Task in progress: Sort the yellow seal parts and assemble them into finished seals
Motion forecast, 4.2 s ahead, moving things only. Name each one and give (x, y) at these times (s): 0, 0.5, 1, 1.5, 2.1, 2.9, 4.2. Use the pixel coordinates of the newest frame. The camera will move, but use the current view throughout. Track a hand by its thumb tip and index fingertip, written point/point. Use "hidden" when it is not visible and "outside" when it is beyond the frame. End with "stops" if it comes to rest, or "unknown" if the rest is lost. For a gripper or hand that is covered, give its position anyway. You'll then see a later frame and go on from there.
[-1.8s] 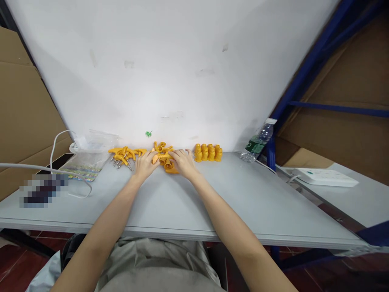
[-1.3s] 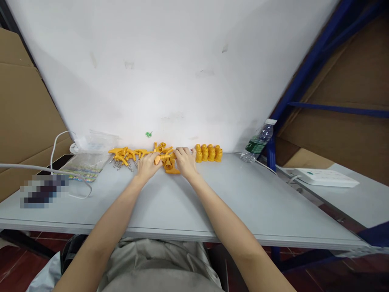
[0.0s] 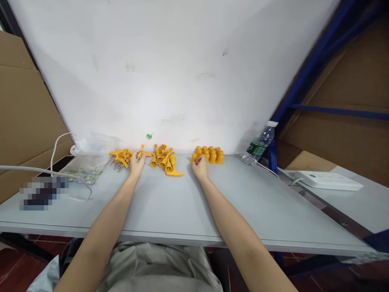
yellow conical plastic cap: (195, 158) (195, 156) (194, 153) (193, 152) stops
left hand: (145, 154)/(143, 151) (139, 152)/(143, 152) (144, 154)/(144, 149) (142, 156)/(142, 149) (141, 163)/(144, 156) (143, 165)/(142, 156) (140, 163)/(140, 156)
right hand: (194, 161)/(194, 157) (187, 165)/(187, 162) (187, 162)/(185, 159) (184, 160)/(184, 157) (185, 158)/(183, 155) (159, 157)/(158, 151) (164, 158)/(158, 155)

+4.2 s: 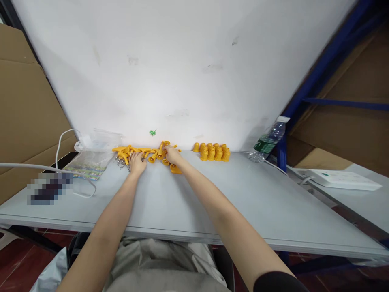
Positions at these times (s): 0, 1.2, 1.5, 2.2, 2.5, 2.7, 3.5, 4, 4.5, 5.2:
yellow T-shaped handle with metal spiral: (160, 150) (155, 152) (155, 152) (156, 159) (157, 159) (156, 158) (136, 153) (138, 148) stops
yellow conical plastic cap: (167, 152) (170, 155) (168, 160) (168, 158) (169, 159) (176, 154) (198, 151) (196, 154) (195, 151) (196, 150)
left hand: (143, 160)/(144, 153) (152, 155)/(154, 147) (152, 156)/(158, 147) (156, 161)/(156, 154) (155, 161)/(156, 155) (155, 160)/(155, 155) (146, 154)/(145, 150) (147, 153)/(143, 145) (150, 156)/(140, 143) (146, 153)/(144, 148)
right hand: (168, 155)/(162, 152) (174, 148)/(172, 152) (162, 160)/(164, 163) (169, 159)/(165, 156) (171, 159)/(167, 158) (179, 154)/(173, 154) (192, 160)/(197, 147) (192, 154)/(195, 148) (188, 160)/(188, 158) (189, 158)/(185, 151)

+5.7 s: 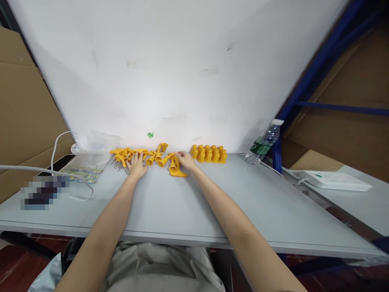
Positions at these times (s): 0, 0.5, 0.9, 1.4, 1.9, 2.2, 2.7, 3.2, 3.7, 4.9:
yellow T-shaped handle with metal spiral: (179, 174) (175, 173) (161, 155) (154, 153) (159, 162) (158, 163) (155, 163) (153, 161) (148, 157) (138, 154)
yellow conical plastic cap: (177, 159) (177, 154) (172, 146) (169, 158) (170, 154) (169, 153) (165, 154) (186, 146) (194, 158) (194, 157)
left hand: (146, 164)/(142, 153) (149, 159)/(148, 152) (161, 160)/(160, 152) (153, 157)/(157, 150) (164, 161)/(163, 161) (165, 160)/(160, 163) (160, 160)/(156, 163) (157, 158)/(158, 159) (152, 155)/(151, 152) (142, 157)/(139, 152)
right hand: (177, 154)/(178, 153) (175, 153)/(174, 151) (167, 145)/(165, 141) (165, 161)/(167, 162) (172, 151)/(168, 153) (171, 148)/(166, 150) (167, 155)/(164, 154) (184, 146)/(185, 146) (195, 156)/(193, 154) (160, 159)/(159, 162)

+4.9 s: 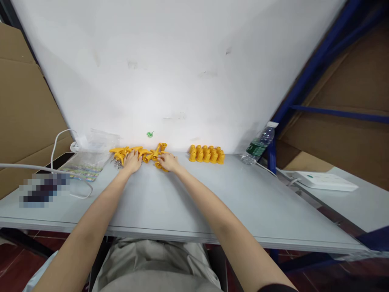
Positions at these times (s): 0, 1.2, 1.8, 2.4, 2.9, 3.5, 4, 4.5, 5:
yellow T-shaped handle with metal spiral: (156, 160) (159, 146) (156, 155) (139, 156) (138, 144) (137, 150) (137, 149) hidden hidden
yellow conical plastic cap: (164, 165) (166, 148) (170, 154) (190, 149) (194, 157) (197, 159) stops
yellow T-shaped handle with metal spiral: hidden (169, 159) (169, 159) (169, 159) (169, 159) (169, 159) (168, 160) (168, 163) (157, 160)
yellow conical plastic cap: hidden (172, 169) (172, 169) (172, 169) (172, 169) (172, 169) (171, 170) (177, 163) (168, 160)
left hand: (141, 156)/(138, 151) (158, 150)/(162, 145) (158, 159)/(158, 155) (147, 159)/(144, 162) (138, 151)/(143, 147) (137, 157)/(140, 150) (142, 158)/(144, 152) (155, 159)/(157, 150) (156, 161)/(158, 155)
right hand: (159, 158)/(158, 161) (171, 151)/(161, 148) (170, 155)/(169, 157) (187, 150)/(187, 148) (193, 156)/(192, 154) (196, 159)/(194, 155) (168, 162)/(167, 158) (175, 165)/(174, 162) (166, 161)/(162, 159)

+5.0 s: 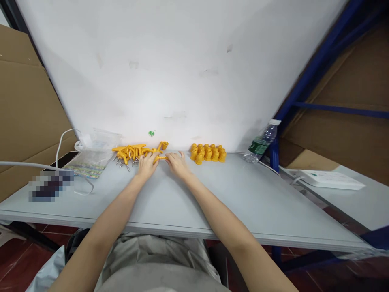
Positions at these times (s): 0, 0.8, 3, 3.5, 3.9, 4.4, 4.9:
yellow T-shaped handle with metal spiral: (158, 158) (159, 163) (137, 153) (134, 151) hidden hidden hidden
yellow conical plastic cap: (169, 158) (171, 158) hidden (187, 168) stops
yellow conical plastic cap: hidden hidden hidden hidden hidden (164, 154) (172, 153)
left hand: (157, 160)/(160, 154) (161, 164)/(159, 164) (141, 158)/(139, 150) (137, 158)/(137, 150) (140, 158)/(140, 150) (144, 161)/(147, 152) (148, 159)/(149, 158)

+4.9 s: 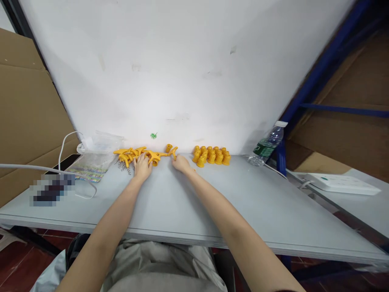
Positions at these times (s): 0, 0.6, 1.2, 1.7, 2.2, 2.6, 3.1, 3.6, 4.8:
yellow conical plastic cap: (191, 172) (191, 172) (191, 172) (191, 172) (191, 172) (191, 172) (196, 170) (213, 164) (213, 164)
yellow T-shaped handle with metal spiral: (165, 154) (160, 158) (161, 165) (144, 159) (139, 155) (139, 155) (140, 156) (142, 154) (140, 152)
yellow conical plastic cap: (174, 156) (173, 161) (189, 152) (213, 158) (219, 159) (218, 162) (221, 166) stops
left hand: (150, 162)/(151, 160) (159, 161)/(161, 155) (161, 164)/(163, 166) (147, 155)/(151, 156) (143, 151)/(143, 150) (143, 153)/(143, 150) (144, 155)/(143, 151) (147, 154)/(145, 149) (146, 162)/(143, 150)
right hand: (173, 160)/(173, 159) (174, 162)/(168, 159) (190, 153)/(184, 154) (207, 159)/(208, 157) (219, 166)/(217, 159) (208, 157)/(209, 155) (195, 173)/(196, 171) (209, 166)/(212, 164) (158, 164)/(156, 160)

